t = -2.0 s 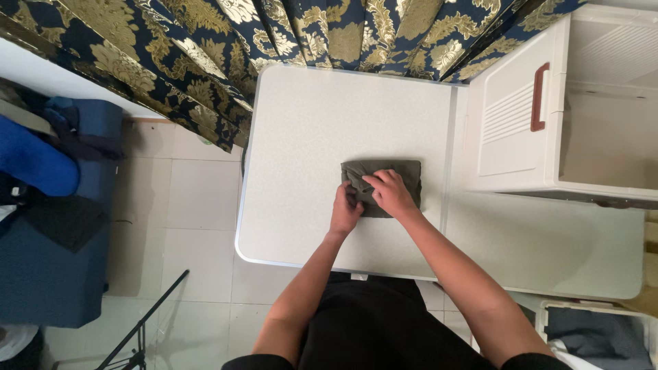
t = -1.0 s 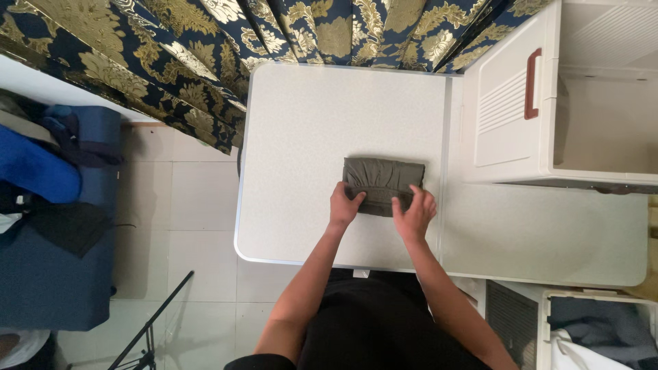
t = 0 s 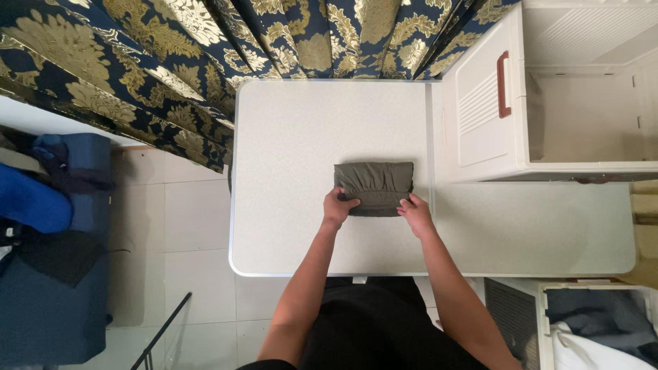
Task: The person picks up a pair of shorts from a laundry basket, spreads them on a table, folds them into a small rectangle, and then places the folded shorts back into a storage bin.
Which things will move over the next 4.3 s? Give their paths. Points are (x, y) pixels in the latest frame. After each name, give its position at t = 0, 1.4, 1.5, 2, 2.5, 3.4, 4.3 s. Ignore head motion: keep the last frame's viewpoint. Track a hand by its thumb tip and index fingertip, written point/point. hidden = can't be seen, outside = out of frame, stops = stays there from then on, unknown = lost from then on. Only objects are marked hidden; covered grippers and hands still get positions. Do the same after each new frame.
left hand: (358, 202)/(348, 196) (353, 183)/(334, 168) (356, 189)/(336, 172) (346, 179)/(341, 166) (367, 170)/(358, 168) (368, 194)/(360, 172) (354, 199)/(324, 188)
right hand: (400, 197)/(404, 192) (401, 185)/(408, 185) (397, 191)/(408, 191) (405, 192)/(412, 183) (383, 170)/(384, 164) (369, 193)/(375, 174) (396, 195)/(409, 193)

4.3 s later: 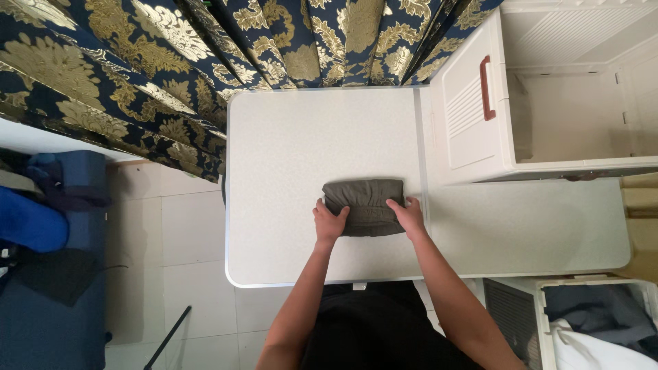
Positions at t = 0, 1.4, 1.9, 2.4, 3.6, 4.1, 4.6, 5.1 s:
dark olive shorts: (365, 208) (356, 218) (358, 219) (357, 221) (359, 224) (357, 226) (360, 222) (423, 213)
left hand: (348, 208)/(317, 199) (325, 204)/(317, 203) (365, 209)/(356, 183) (341, 198)/(334, 196) (340, 223)/(327, 221) (340, 218)/(336, 210) (344, 205)/(342, 194) (409, 202)/(388, 167)
right hand: (389, 202)/(402, 200) (387, 196)/(387, 199) (389, 193)/(389, 196) (370, 197)/(374, 190) (370, 208)/(380, 204) (373, 213)/(373, 206) (391, 206)/(369, 208) (448, 205)/(441, 183)

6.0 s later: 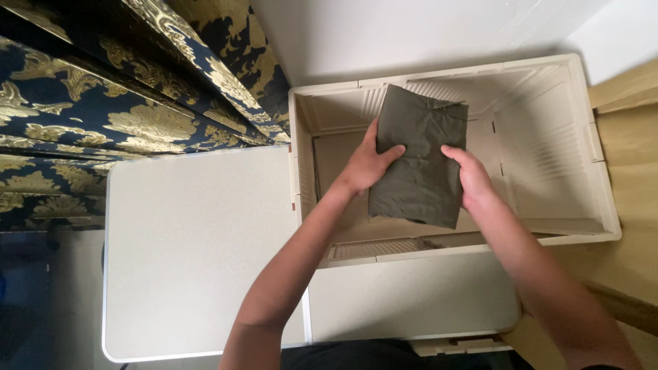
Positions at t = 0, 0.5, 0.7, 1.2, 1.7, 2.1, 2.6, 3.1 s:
dark olive shorts: (418, 157) (401, 161) (387, 163) (375, 153) (359, 152) stops
left hand: (403, 147)/(380, 114) (380, 152)/(374, 142) (365, 150)/(369, 145) (359, 132)/(360, 114) (332, 156)/(317, 154) (354, 148)/(343, 129) (366, 154)/(348, 136) (398, 158)/(391, 153)
right hand: (447, 145)/(432, 140) (421, 126)/(405, 137) (420, 120)/(401, 136) (398, 157)/(399, 173) (391, 130)/(393, 129) (387, 134)/(398, 124) (372, 162)/(382, 131) (395, 150)/(393, 147)

